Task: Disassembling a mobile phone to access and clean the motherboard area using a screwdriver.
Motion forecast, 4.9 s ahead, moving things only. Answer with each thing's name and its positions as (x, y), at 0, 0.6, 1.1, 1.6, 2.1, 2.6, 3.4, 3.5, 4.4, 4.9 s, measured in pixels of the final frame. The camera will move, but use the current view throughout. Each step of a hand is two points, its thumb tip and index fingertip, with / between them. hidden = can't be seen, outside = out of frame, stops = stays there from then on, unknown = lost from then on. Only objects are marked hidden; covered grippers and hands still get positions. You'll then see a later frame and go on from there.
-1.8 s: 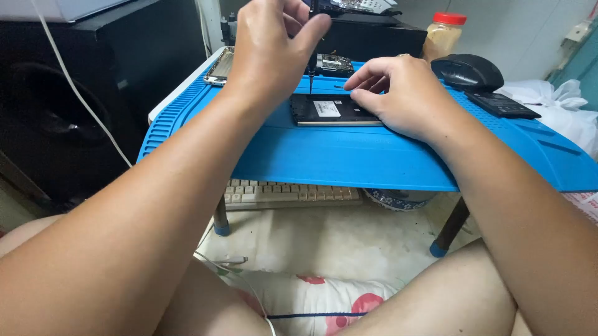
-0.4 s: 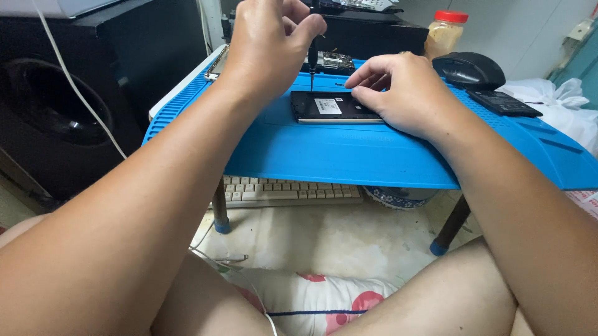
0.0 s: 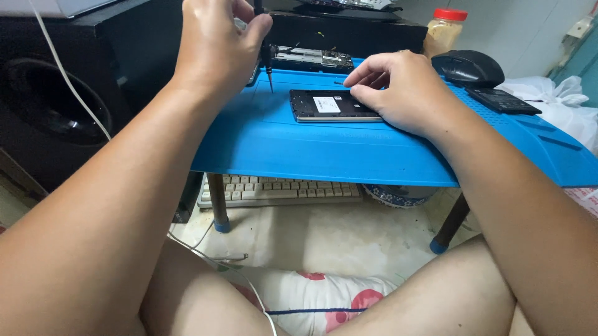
black precision screwdriver: (264, 47) (279, 46) (287, 50) (291, 44) (292, 44) (296, 36) (292, 40) (291, 42) (266, 34) (278, 46)
left hand: (265, 15)/(250, 16) (280, 17)/(267, 7) (292, 14)/(272, 26) (286, 16)/(293, 22) (297, 17)/(281, 13) (288, 15)/outside (284, 10)/outside (290, 14)/outside (270, 5)/(258, 22) (286, 24)/(270, 36)

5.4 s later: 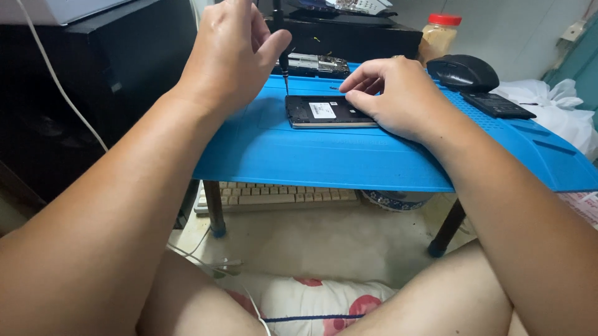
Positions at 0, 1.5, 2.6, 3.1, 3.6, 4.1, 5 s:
black precision screwdriver: (282, 52) (249, 29) (291, 52) (295, 53) (297, 68) (297, 50) (295, 57)
left hand: (286, 34)/(265, 36) (259, 37)/(250, 18) (295, 48)/(285, 58) (293, 49)/(300, 56) (310, 53)/(286, 51) (295, 43)/(298, 8) (296, 41)/(281, 40)

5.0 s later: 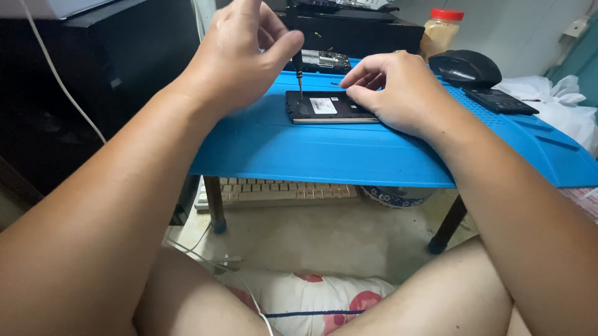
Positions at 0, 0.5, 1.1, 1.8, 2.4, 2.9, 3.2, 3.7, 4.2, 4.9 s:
black precision screwdriver: (296, 52) (257, 41) (249, 45) (277, 52) (280, 51) (284, 52) stops
left hand: (297, 36)/(282, 35) (260, 20)/(250, 34) (245, 11)/(249, 45) (280, 35)/(267, 52) (284, 32)/(276, 54) (295, 26)/(266, 44) (292, 12)/(272, 23) (285, 1)/(297, 18) (290, 4)/(283, 13) (281, 11)/(284, 26)
right hand: (350, 90)/(342, 92) (349, 91)/(342, 90) (349, 90)/(342, 91) (320, 107)/(324, 97) stops

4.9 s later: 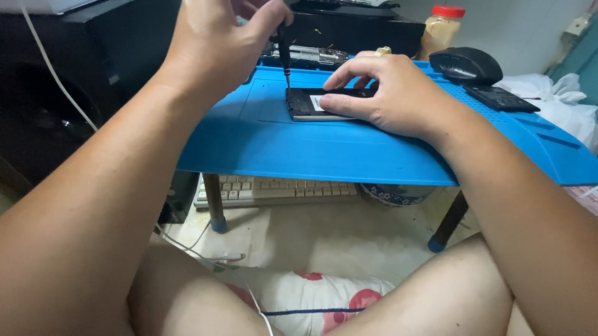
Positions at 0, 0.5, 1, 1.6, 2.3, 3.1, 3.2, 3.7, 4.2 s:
black precision screwdriver: (283, 45) (285, 46) (286, 46) (284, 43) (274, 41) (246, 46) (245, 47) (280, 49) (290, 44)
left hand: (279, 6)/(282, 21) outside/(290, 15) outside/(292, 10) outside/(287, 19) (281, 14)/(257, 27) (245, 4)/(233, 7) outside/(240, 1) (291, 21)/(280, 42) (297, 25)/(281, 57)

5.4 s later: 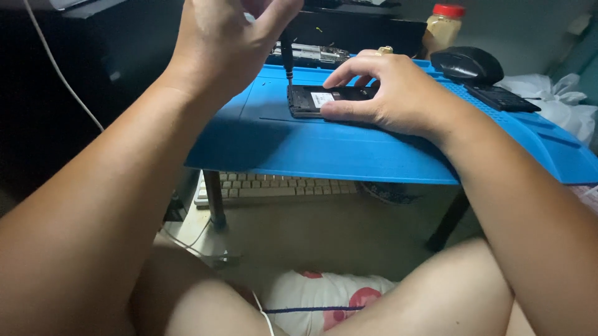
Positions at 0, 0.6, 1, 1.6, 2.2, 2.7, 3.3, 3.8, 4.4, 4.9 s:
black precision screwdriver: (287, 52) (287, 46) (289, 44) (286, 46) (282, 44) (281, 54) (277, 47) (249, 43) (244, 44) (238, 30)
left hand: outside outside/(291, 10) (290, 9)/(293, 21) (290, 8)/(277, 15) (291, 23)/(278, 32) (292, 31)/(271, 44) (284, 20)/(271, 31) (250, 5)/outside (245, 7)/outside outside

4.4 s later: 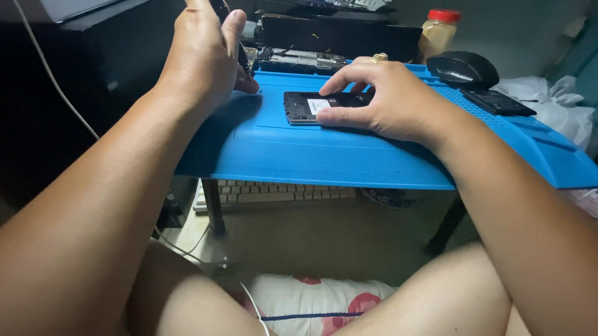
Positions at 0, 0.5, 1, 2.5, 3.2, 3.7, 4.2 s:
black precision screwdriver: (241, 52) (235, 40) (279, 57) (289, 58) (296, 54) (291, 57) (292, 57)
left hand: (241, 17)/(224, 3) outside (293, 30)/(282, 42) (293, 35)/(296, 33) (299, 20)/(302, 29) (297, 14)/(289, 29) (299, 18)/(289, 26)

